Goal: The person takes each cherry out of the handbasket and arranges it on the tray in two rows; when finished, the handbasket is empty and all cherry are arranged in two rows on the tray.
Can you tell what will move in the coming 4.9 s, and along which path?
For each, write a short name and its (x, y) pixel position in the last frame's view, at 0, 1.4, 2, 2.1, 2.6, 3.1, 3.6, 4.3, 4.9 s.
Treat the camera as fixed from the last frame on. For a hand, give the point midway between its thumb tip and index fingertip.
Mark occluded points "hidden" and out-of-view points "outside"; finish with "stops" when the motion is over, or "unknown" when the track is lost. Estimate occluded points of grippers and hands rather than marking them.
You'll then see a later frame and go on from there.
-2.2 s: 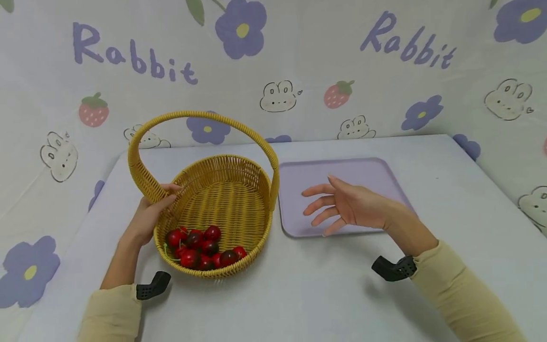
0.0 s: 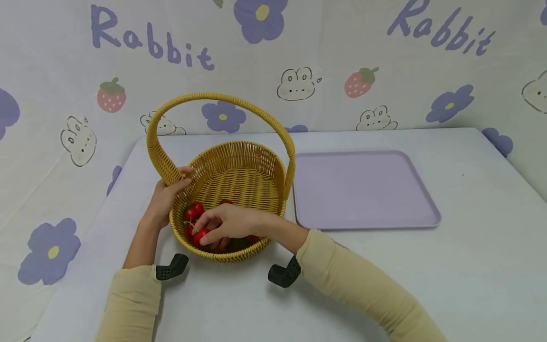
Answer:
red cherry: (202, 237) (261, 212) (329, 164) (326, 165) (307, 169) (301, 171) stops
right hand: (210, 233) (267, 206) (329, 163) (326, 164) (309, 168) (303, 170) (305, 166) (307, 164) (321, 150)

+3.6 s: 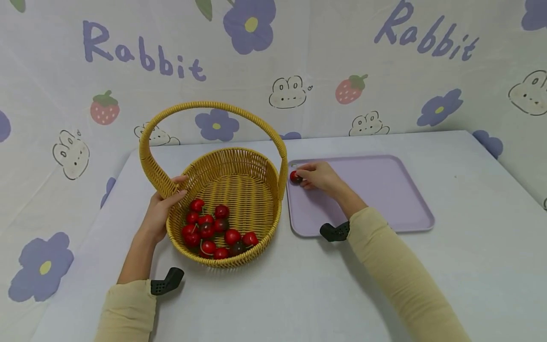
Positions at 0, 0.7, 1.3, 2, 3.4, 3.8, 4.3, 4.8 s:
red cherry: (191, 238) (191, 238) (191, 238) (191, 238) (191, 238) (190, 240) (190, 238) (198, 222)
right hand: (300, 172) (301, 170) (314, 156) (305, 177) (203, 224) (199, 230) (195, 227) (204, 208)

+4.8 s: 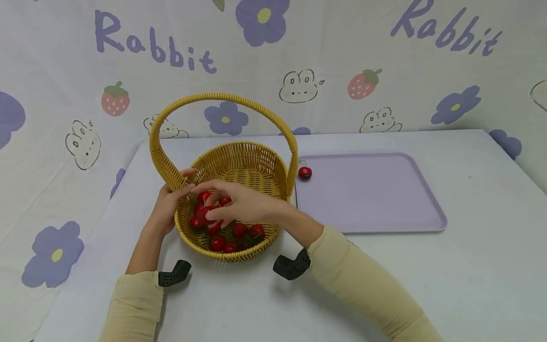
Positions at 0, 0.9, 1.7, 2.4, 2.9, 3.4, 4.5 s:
red cherry: (206, 215) (242, 201) (322, 159) (319, 172) stops
right hand: (213, 201) (247, 196) (323, 157) (320, 169) (317, 169) (320, 166) (330, 158)

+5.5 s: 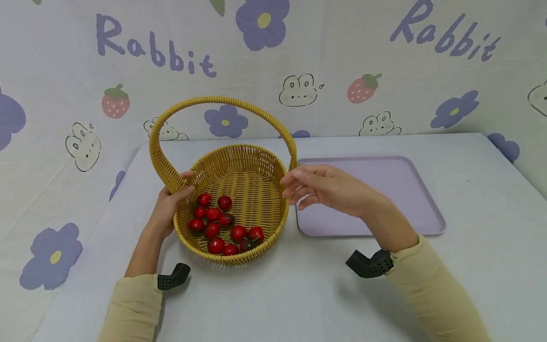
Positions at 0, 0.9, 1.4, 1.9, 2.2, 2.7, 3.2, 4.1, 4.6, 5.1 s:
dark red cherry: (227, 220) (227, 220) (224, 224) (223, 225) (225, 223) (229, 216) (227, 207) (233, 205) (267, 198) (322, 162)
right hand: (292, 180) (230, 200) (227, 215) (230, 222) (231, 219) (234, 212) (233, 206) (241, 201) (270, 193) (321, 161)

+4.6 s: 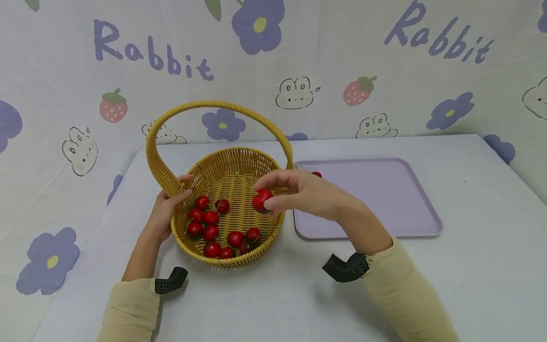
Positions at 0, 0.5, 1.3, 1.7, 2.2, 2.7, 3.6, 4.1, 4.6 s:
dark red cherry: (263, 200) (317, 164) (333, 166) (332, 173) (329, 178) stops
right hand: (266, 196) (316, 163) (332, 162) (331, 169) (328, 173) (329, 172) (348, 149) (357, 125) (324, 165)

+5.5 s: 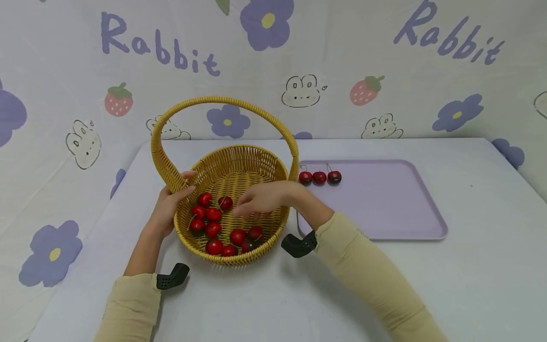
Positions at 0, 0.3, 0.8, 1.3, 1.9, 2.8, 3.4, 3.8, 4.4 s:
dark red cherry: (248, 244) (248, 244) (248, 247) (246, 225) (241, 210) (325, 152) (344, 153) (348, 164) (348, 176)
right hand: (245, 212) (249, 219) (255, 230) (248, 222) (244, 208) (323, 152) (343, 151) (345, 162) (345, 172)

